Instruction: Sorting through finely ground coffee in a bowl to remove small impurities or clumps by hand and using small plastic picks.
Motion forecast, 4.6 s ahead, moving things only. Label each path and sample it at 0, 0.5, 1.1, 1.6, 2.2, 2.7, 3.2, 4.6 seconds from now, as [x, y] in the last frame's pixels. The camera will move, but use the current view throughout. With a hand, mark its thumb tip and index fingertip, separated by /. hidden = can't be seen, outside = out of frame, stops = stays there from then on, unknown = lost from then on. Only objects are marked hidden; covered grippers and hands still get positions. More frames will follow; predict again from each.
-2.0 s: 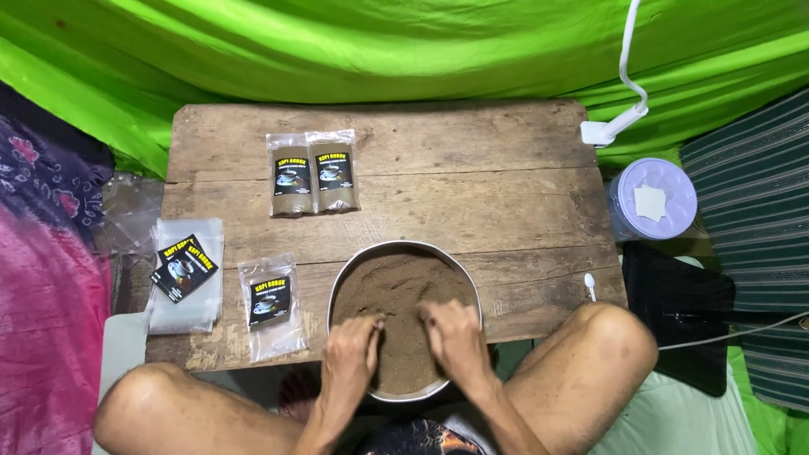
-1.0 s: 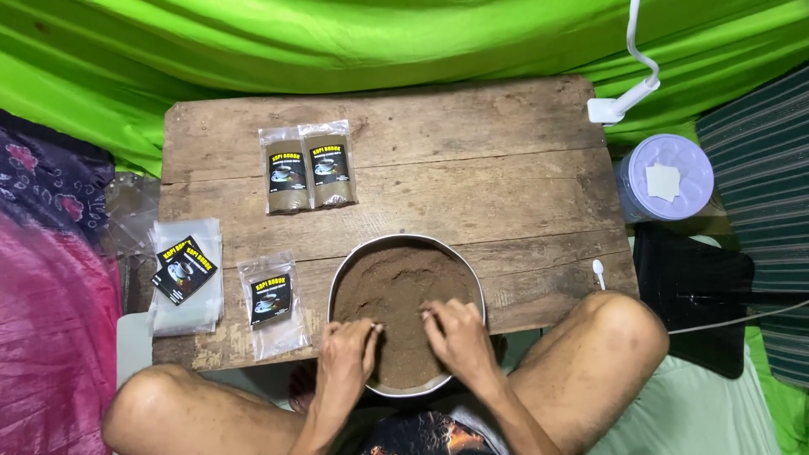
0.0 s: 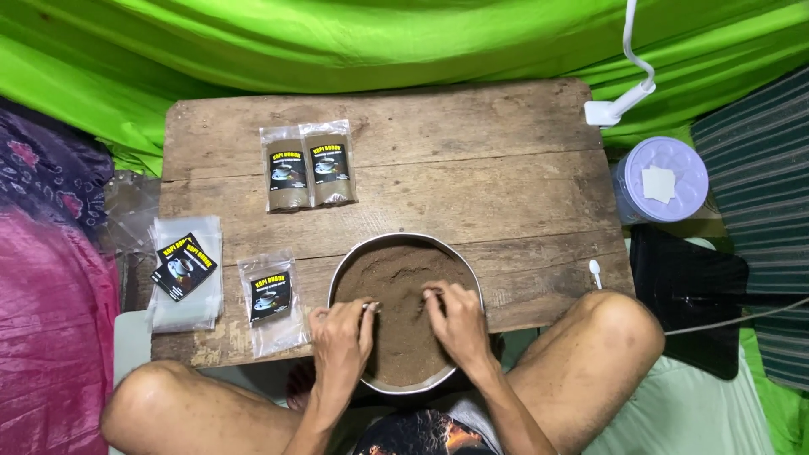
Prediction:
small white plastic spoon: [374, 306] [379, 313] [382, 327] [378, 322] [382, 307] [369, 328] stops
small translucent coffee-coated spoon: [425, 296] [422, 305] [429, 304] [421, 296] [404, 307] [431, 296] [403, 344] [410, 337]
left hand: [371, 310]/[369, 301] [382, 314]/[374, 317] [378, 335]/[379, 323] [378, 329]/[372, 325] [382, 312]/[379, 302] [369, 331]/[364, 332] [366, 332]/[365, 315] [379, 328]/[375, 318]
right hand: [429, 297]/[426, 291] [426, 307]/[421, 303] [438, 315]/[433, 304] [431, 314]/[427, 303] [412, 323]/[406, 316] [441, 311]/[436, 300] [414, 351]/[409, 350] [407, 344]/[412, 347]

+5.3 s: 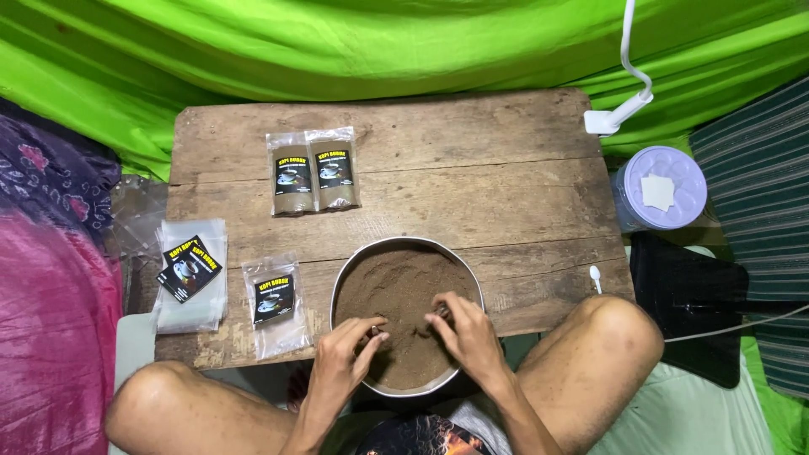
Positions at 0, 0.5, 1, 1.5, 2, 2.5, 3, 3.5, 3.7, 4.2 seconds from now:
small white plastic spoon: [375, 331] [380, 352] [377, 349] [377, 343] [386, 360] [370, 352] [374, 355] [370, 350] [364, 343] [356, 333]
small translucent coffee-coated spoon: [434, 317] [418, 331] [419, 341] [407, 353] [402, 345] [400, 334] [396, 349] [384, 369] [394, 333] [381, 352]
left hand: [382, 339]/[381, 323] [382, 356]/[387, 350] [380, 344]/[374, 340] [384, 349]/[370, 353] [385, 354]/[373, 354] [373, 342]/[363, 345] [369, 332]/[357, 341] [371, 334]/[361, 336] [367, 345]/[360, 350] [350, 323]/[351, 322]
right hand: [430, 317]/[436, 302] [422, 324]/[423, 319] [426, 326]/[426, 316] [416, 335]/[420, 334] [411, 334]/[413, 336] [412, 326]/[415, 324] [403, 342]/[403, 342] [388, 361]/[388, 362] [408, 324]/[408, 324] [392, 344]/[390, 343]

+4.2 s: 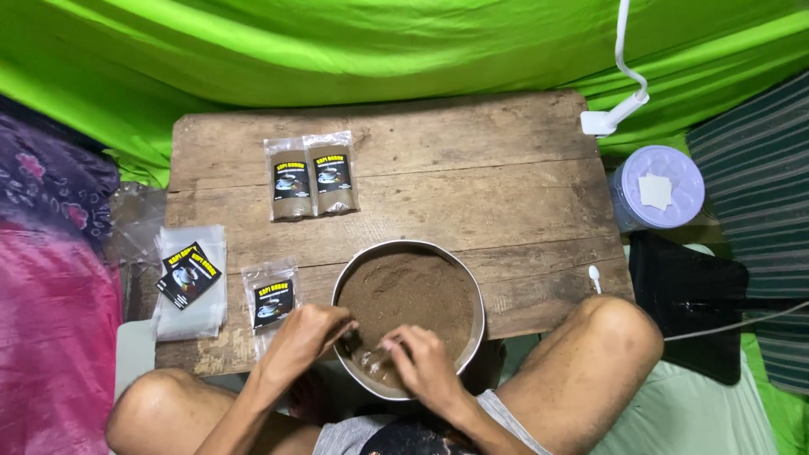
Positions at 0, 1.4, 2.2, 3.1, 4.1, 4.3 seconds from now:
small white plastic spoon: [353, 336] [390, 374] [411, 371] [416, 360] [416, 353] [437, 360]
small translucent coffee-coated spoon: [378, 355] [415, 344] [437, 345] [446, 336] [440, 325] [438, 313]
left hand: [347, 326]/[348, 325] [391, 366]/[383, 368] [409, 363]/[400, 371] [413, 346]/[399, 359] [429, 349]/[423, 344] [435, 354]/[426, 357]
right hand: [389, 347]/[387, 346] [430, 329]/[427, 332] [445, 327]/[445, 328] [448, 332]/[444, 327] [444, 318]/[450, 326] [443, 310]/[442, 308]

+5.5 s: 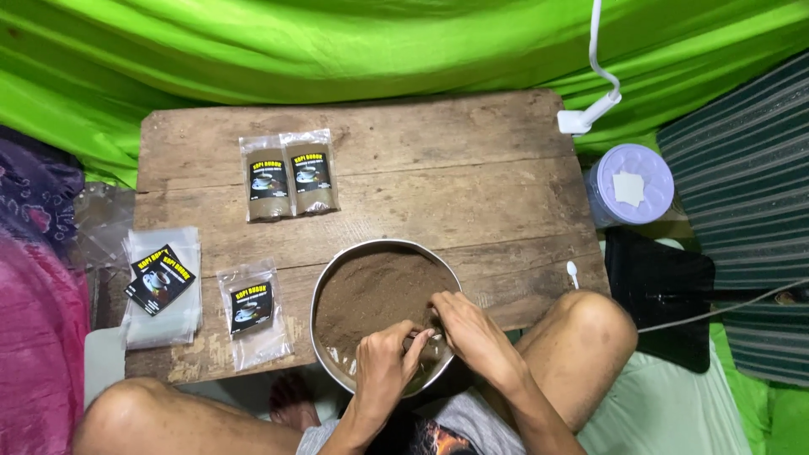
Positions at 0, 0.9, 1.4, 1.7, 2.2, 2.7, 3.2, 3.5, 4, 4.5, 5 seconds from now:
small white plastic spoon: [429, 335] [430, 339] [415, 346] [376, 338] [369, 338] [367, 327] [369, 319] [367, 320] [369, 317] [366, 326] [357, 318]
small translucent coffee-coated spoon: [434, 312] [430, 309] [424, 303] [413, 308] [422, 300] [401, 307] [394, 322] [403, 311] [395, 319] [396, 310] [391, 318]
left hand: [427, 334]/[418, 335] [429, 335]/[417, 345] [415, 341]/[405, 345] [372, 336]/[362, 342] [362, 332]/[358, 317] [358, 334]/[354, 323] [361, 333]/[362, 323] [358, 332]/[359, 321] [362, 330]/[362, 319] [362, 333]/[357, 338] [351, 327]/[356, 327]
right hand: [445, 325]/[434, 307] [441, 325]/[429, 299] [431, 310]/[421, 292] [422, 318]/[412, 299] [436, 313]/[429, 299] [417, 319]/[410, 308] [407, 328]/[403, 322] [419, 316]/[414, 305] [408, 331]/[399, 323] [411, 320]/[405, 306] [405, 326]/[400, 321]

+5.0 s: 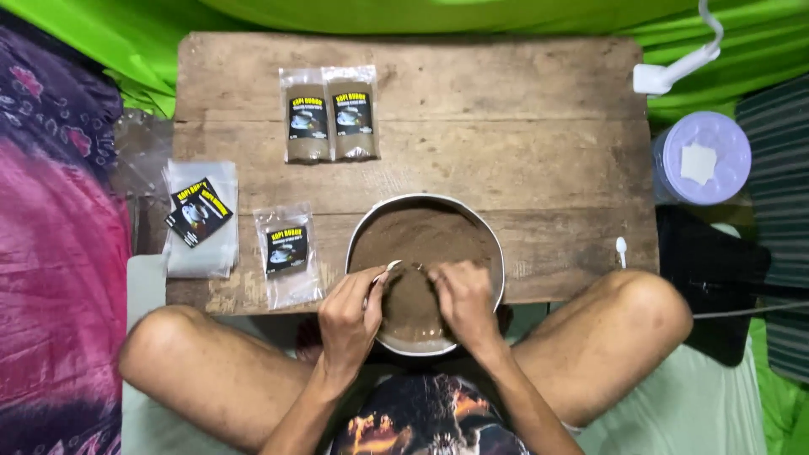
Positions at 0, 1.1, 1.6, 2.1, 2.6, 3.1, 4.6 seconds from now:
small white plastic spoon: [391, 267] [406, 272] [404, 264] [401, 265] [405, 262] [385, 274] [404, 280]
small translucent coffee-coated spoon: [422, 268] [436, 266] [435, 260] [446, 255] [446, 259] [463, 255] [441, 275]
left hand: [384, 275]/[389, 275] [406, 274]/[407, 275] [398, 267]/[400, 261] [393, 267]/[393, 260] [400, 266]/[399, 259] [379, 276]/[376, 273] [400, 283]/[396, 287]
right hand: [435, 278]/[431, 272] [440, 266]/[438, 262] [446, 260]/[444, 254] [455, 254]/[452, 249] [453, 256]/[449, 250] [476, 254]/[471, 248] [444, 276]/[443, 272]

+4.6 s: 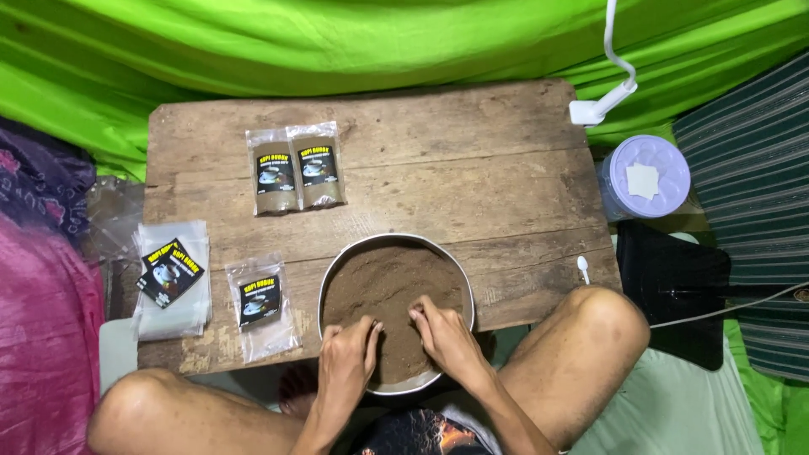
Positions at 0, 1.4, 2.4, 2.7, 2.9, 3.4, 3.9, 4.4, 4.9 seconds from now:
small white plastic spoon: [378, 325] [380, 370] [367, 337] [375, 352] [389, 373] [394, 354] [387, 343] [338, 327] [329, 329]
small translucent coffee-coated spoon: [413, 316] [396, 362] [404, 339] [404, 347] [411, 365] [415, 348] [426, 333] [443, 319] [449, 308]
left hand: [375, 328]/[371, 332] [377, 356]/[368, 359] [359, 335]/[355, 326] [371, 339]/[362, 343] [387, 366]/[381, 363] [391, 347]/[381, 346] [385, 339]/[374, 343] [328, 332]/[327, 322] [312, 334]/[309, 326]
right hand: [416, 316]/[416, 313] [393, 355]/[398, 355] [413, 326]/[415, 328] [406, 333]/[412, 333] [409, 353]/[417, 350] [415, 339]/[421, 334] [430, 322]/[433, 320] [456, 309]/[448, 294] [463, 307]/[456, 294]

